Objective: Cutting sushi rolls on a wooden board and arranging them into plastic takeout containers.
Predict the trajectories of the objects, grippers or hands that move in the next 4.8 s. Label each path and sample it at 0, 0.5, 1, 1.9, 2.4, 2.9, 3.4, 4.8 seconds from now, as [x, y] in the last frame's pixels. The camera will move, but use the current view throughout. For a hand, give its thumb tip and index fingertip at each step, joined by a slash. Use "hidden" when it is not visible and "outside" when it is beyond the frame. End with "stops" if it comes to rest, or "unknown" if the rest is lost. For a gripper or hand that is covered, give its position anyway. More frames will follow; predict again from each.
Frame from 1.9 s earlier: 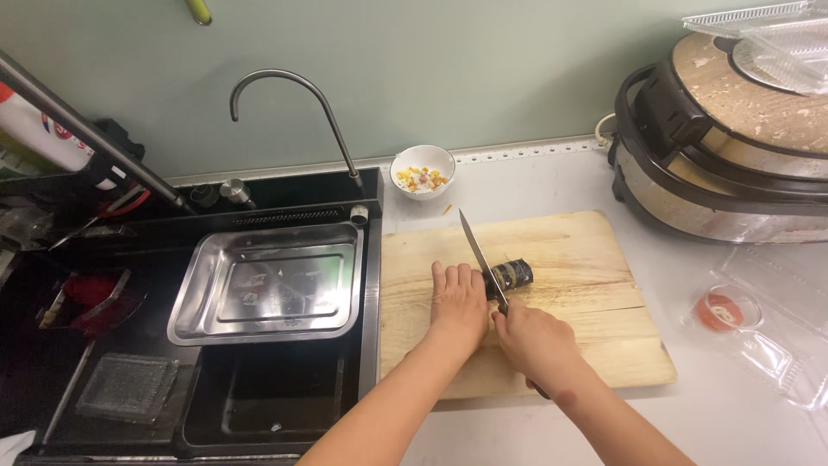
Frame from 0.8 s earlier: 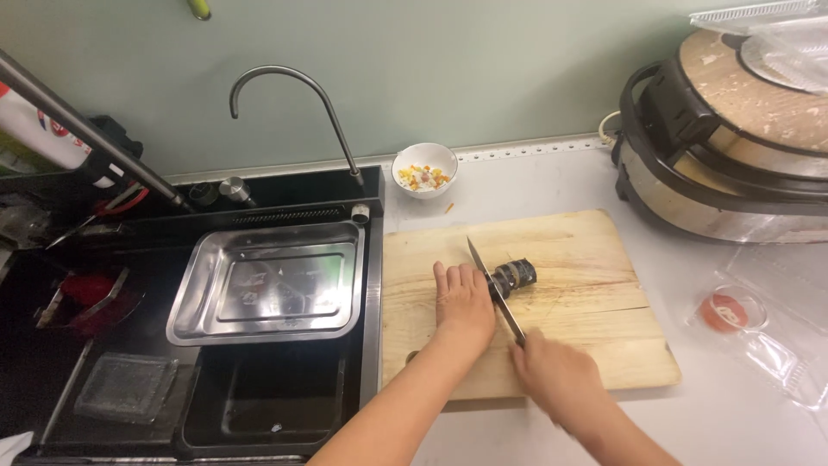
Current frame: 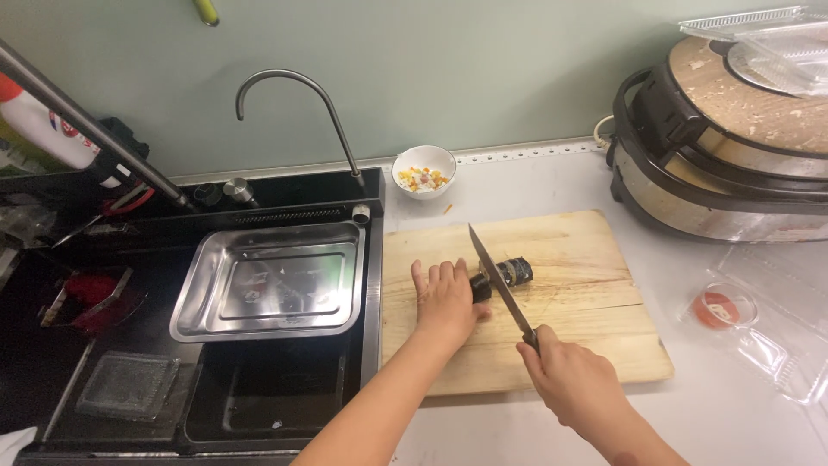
kitchen knife with wooden handle: [520, 320] [510, 331] [507, 330] [500, 321] [521, 349] [523, 348] [537, 339] [510, 337]
seaweed sushi roll: [475, 289] [478, 288] [477, 289] [478, 289] [479, 289] [453, 286] [454, 294] [465, 291]
left hand: [489, 310]/[457, 257] [481, 304]/[463, 276] [473, 301]/[462, 274] [473, 301]/[457, 275] [469, 300]/[458, 274] [460, 300]/[440, 267] [476, 303]/[451, 285] [470, 307]/[456, 274]
right hand: [522, 344]/[544, 363] [513, 356]/[538, 366] [510, 355]/[533, 361] [500, 338]/[519, 349] [526, 375]/[547, 376] [526, 368]/[545, 385] [535, 362]/[556, 386] [507, 359]/[526, 377]

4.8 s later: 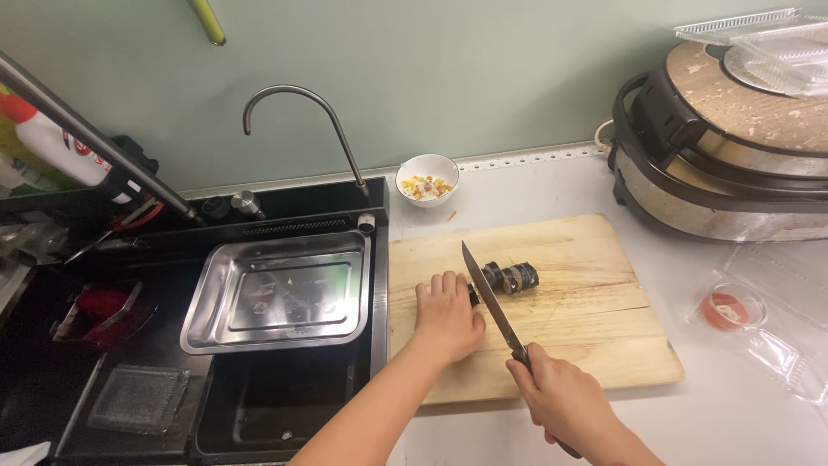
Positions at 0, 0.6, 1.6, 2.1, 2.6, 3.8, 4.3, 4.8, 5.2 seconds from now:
kitchen knife with wooden handle: [512, 340] [502, 341] [494, 328] [497, 319] [496, 329] [496, 331] [491, 322] [488, 316] [485, 314]
right hand: [510, 363]/[529, 380] [503, 366]/[528, 373] [495, 351]/[518, 357] [496, 342]/[520, 358] [498, 355]/[522, 361] [500, 355]/[523, 364] [495, 346]/[516, 360] [490, 337]/[510, 344] [486, 329]/[504, 344]

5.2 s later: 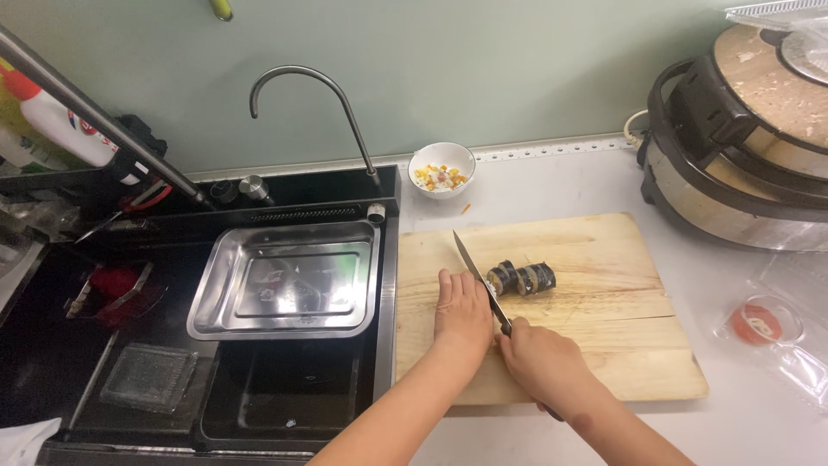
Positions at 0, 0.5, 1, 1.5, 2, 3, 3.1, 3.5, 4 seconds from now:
kitchen knife with wooden handle: [502, 317] [504, 327] [517, 345] [533, 287] [601, 262] [594, 275] [593, 273] [593, 268] [591, 264]
thin sushi end piece: hidden hidden hidden [470, 261] [470, 261] [456, 194] [449, 166] [438, 163] [442, 170]
left hand: [480, 312]/[467, 279] [477, 310]/[468, 279] [475, 301]/[465, 280] [452, 306]/[451, 288] [453, 268]/[452, 253] [462, 212]/[456, 203] [457, 182]/[453, 177] [441, 181]/[437, 166] [442, 290]/[451, 272]
right hand: [502, 332]/[520, 348] [505, 346]/[526, 354] [521, 370]/[543, 380] [528, 312]/[549, 327] [604, 279]/[621, 279] [602, 302]/[623, 280] [603, 301]/[623, 280] [599, 294]/[616, 272] [499, 302]/[496, 269]

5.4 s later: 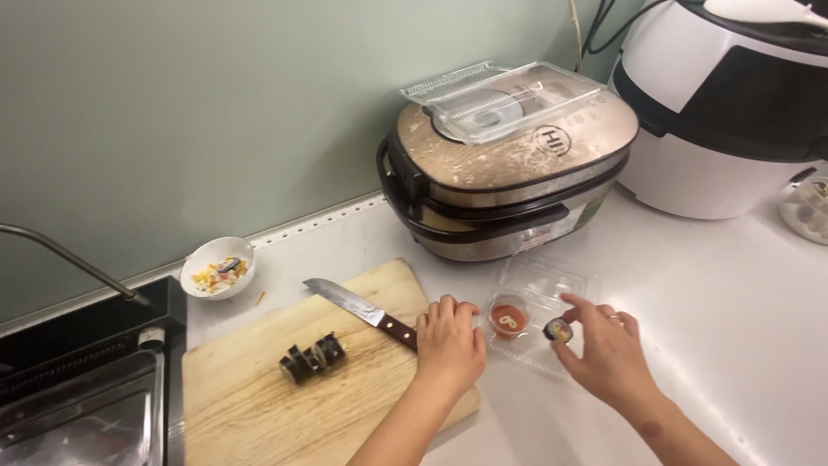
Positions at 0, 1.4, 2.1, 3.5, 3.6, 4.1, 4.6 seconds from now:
sushi slice: [558, 331] [530, 328] stops
sushi slice: [290, 370] [286, 372] [414, 338] [569, 324] [564, 326] [542, 331] [542, 331]
left hand: [481, 333]/[476, 314] [248, 394]/[247, 369] [333, 359]/[331, 339] [549, 342]/[543, 310] [554, 343]/[544, 310] [292, 336]/[296, 311] [278, 362]/[273, 341]
right hand: [559, 342]/[568, 297] [312, 382]/[286, 345] [414, 362]/[411, 300] [565, 344]/[571, 313] [565, 346]/[572, 313] [395, 341]/[384, 317] [354, 366]/[319, 323]

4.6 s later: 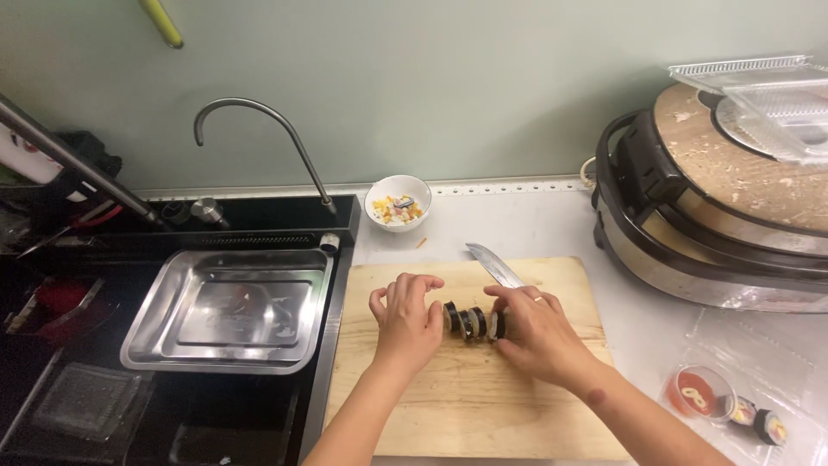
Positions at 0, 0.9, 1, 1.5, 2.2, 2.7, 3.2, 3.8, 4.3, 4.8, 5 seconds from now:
sushi slice: [770, 427] [770, 427] [770, 427] [771, 426] [772, 424] [764, 420] [757, 416] stops
sushi slice: [497, 325] [503, 350] [496, 357] [779, 411] [782, 437] [774, 431] stops
sushi slice: [477, 322] [477, 322] [477, 322] [477, 322] [477, 322] [477, 322] [477, 322] [477, 322] [497, 337] [589, 354] [751, 434]
left hand: [435, 307]/[438, 286] [471, 305]/[477, 286] [475, 305]/[480, 287] [713, 409]/[726, 377] [740, 428]/[747, 393] [758, 440]/[764, 402] [669, 355]/[682, 354] [407, 307]/[417, 293] [441, 315]/[451, 300] [546, 354]/[562, 338] [686, 436]/[705, 419]
right hand: [503, 345]/[484, 288] [515, 371]/[506, 330] [506, 370]/[491, 344] [777, 420]/[802, 390] [786, 449]/[823, 431] [805, 441]/[810, 431] [827, 392]/[795, 398] [498, 339]/[491, 295] [511, 358]/[486, 296] [595, 381]/[619, 317] [753, 464]/[801, 403]

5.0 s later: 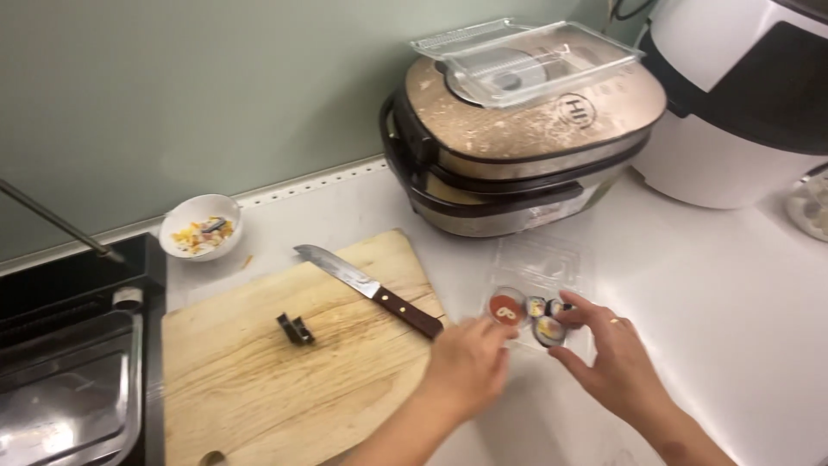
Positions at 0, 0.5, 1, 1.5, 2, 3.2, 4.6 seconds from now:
sushi slice: [549, 330] [576, 340] [574, 341] [573, 340] [567, 345] stops
sushi slice: [303, 331] [303, 331] [303, 331] [303, 331] [303, 331] [339, 343] [546, 336]
left hand: [503, 354]/[512, 335] [562, 364]/[550, 344] [562, 358]/[552, 340] [569, 357]/[560, 344] [569, 366]/[550, 338] [332, 369]/[312, 361] [545, 357]/[541, 350]
right hand: [552, 353]/[565, 294] [579, 356]/[575, 307] [577, 349]/[575, 318] [586, 342]/[600, 337] [582, 328]/[590, 330] [356, 354]/[325, 313] [561, 345]/[566, 322]

